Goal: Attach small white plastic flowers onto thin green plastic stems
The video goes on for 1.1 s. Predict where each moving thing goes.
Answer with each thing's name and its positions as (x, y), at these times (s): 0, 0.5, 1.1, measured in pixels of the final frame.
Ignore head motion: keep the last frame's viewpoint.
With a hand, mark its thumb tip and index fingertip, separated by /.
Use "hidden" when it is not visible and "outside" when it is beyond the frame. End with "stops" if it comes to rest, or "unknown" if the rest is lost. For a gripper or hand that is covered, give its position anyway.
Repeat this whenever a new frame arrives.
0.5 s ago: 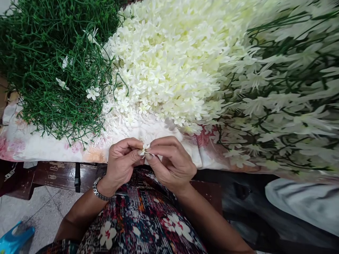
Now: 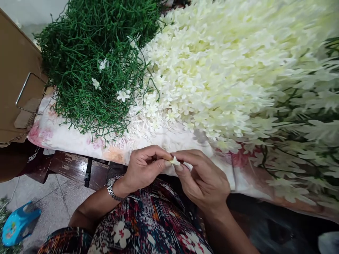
left hand: (173, 163)/(171, 163) (127, 146)/(132, 144) (89, 119)/(93, 115)
right hand: (175, 164)/(173, 155) (180, 161)/(183, 159) (174, 161)/(174, 160)

